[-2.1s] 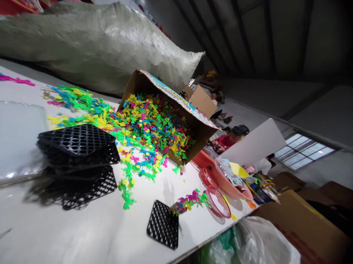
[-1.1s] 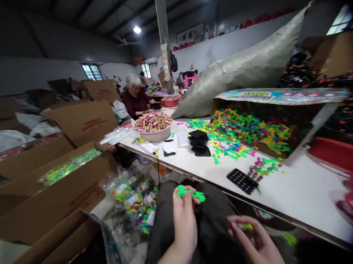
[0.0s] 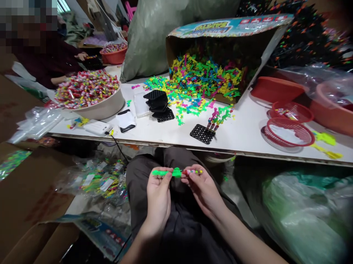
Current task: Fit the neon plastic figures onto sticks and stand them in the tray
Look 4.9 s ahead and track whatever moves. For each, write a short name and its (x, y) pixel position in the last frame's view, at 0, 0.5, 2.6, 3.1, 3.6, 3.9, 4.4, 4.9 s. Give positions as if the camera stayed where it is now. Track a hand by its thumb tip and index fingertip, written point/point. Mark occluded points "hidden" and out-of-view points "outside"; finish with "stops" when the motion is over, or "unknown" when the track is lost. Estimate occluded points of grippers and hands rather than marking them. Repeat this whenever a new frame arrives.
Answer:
green plastic figure: (168, 173) (168, 171) hidden hidden (180, 160) (180, 157) (183, 115) (201, 113)
red and yellow candy stick: (192, 172) (193, 172) hidden hidden hidden (190, 172) (188, 127) hidden

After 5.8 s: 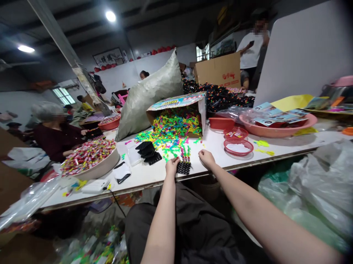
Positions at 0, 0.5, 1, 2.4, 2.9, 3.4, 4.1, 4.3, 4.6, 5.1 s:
green plastic figure: (175, 154) (174, 154) (175, 152) (179, 150) (179, 151) (180, 150) (180, 152) (179, 150) stops
left hand: (179, 159)/(179, 158) (179, 159)/(178, 157) (178, 158)/(179, 157) (181, 159)/(181, 160) (182, 157)/(182, 158) (181, 158)/(182, 159) (182, 158)/(182, 160) (182, 158)/(182, 159) (183, 158)/(182, 159) (187, 158)/(185, 155)
right hand: (200, 153)/(199, 155) (200, 153)/(199, 156) (200, 153)/(199, 156) (198, 155)/(197, 156) (189, 163)/(191, 161) (190, 162)/(190, 159) (190, 163)/(191, 161) (188, 160)/(188, 157) stops

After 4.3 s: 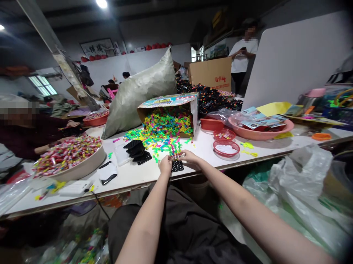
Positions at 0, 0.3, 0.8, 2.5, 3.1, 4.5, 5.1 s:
left hand: (172, 158)/(172, 160) (173, 158)/(172, 160) (178, 159)/(175, 155) (177, 158)/(175, 153) (174, 157)/(173, 157) stops

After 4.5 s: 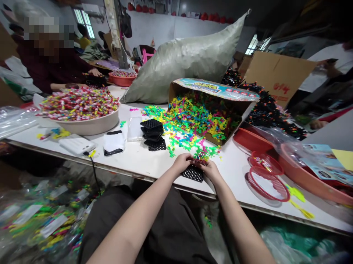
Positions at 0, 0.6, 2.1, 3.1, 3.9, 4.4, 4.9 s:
right hand: (196, 164)/(195, 162) (196, 164)/(195, 162) (197, 164)/(198, 161) (198, 164)/(198, 161) (198, 164)/(200, 161) (198, 165)/(203, 164) (198, 166)/(200, 163)

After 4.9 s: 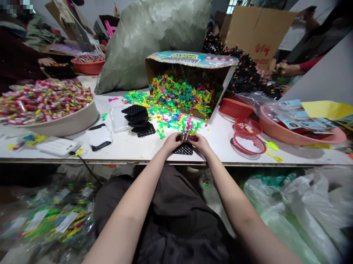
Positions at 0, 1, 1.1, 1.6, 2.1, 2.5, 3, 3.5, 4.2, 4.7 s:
green plastic figure: (161, 133) (161, 133) (161, 133) (161, 133) (161, 133) (161, 133) (161, 132) (150, 138) (133, 147) (131, 145)

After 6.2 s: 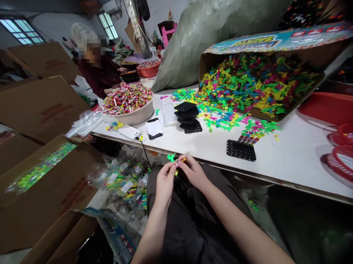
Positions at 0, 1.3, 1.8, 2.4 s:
green plastic figure: (172, 158) (165, 161) (170, 164) (169, 164)
red and yellow candy stick: (180, 161) (190, 158) stops
left hand: (175, 165)/(177, 163) (172, 162)/(162, 162) (173, 163)/(166, 158) (175, 165)/(166, 163)
right hand: (179, 164)/(178, 162) (189, 161)/(186, 156) (190, 155)/(188, 158) (188, 155)/(187, 160)

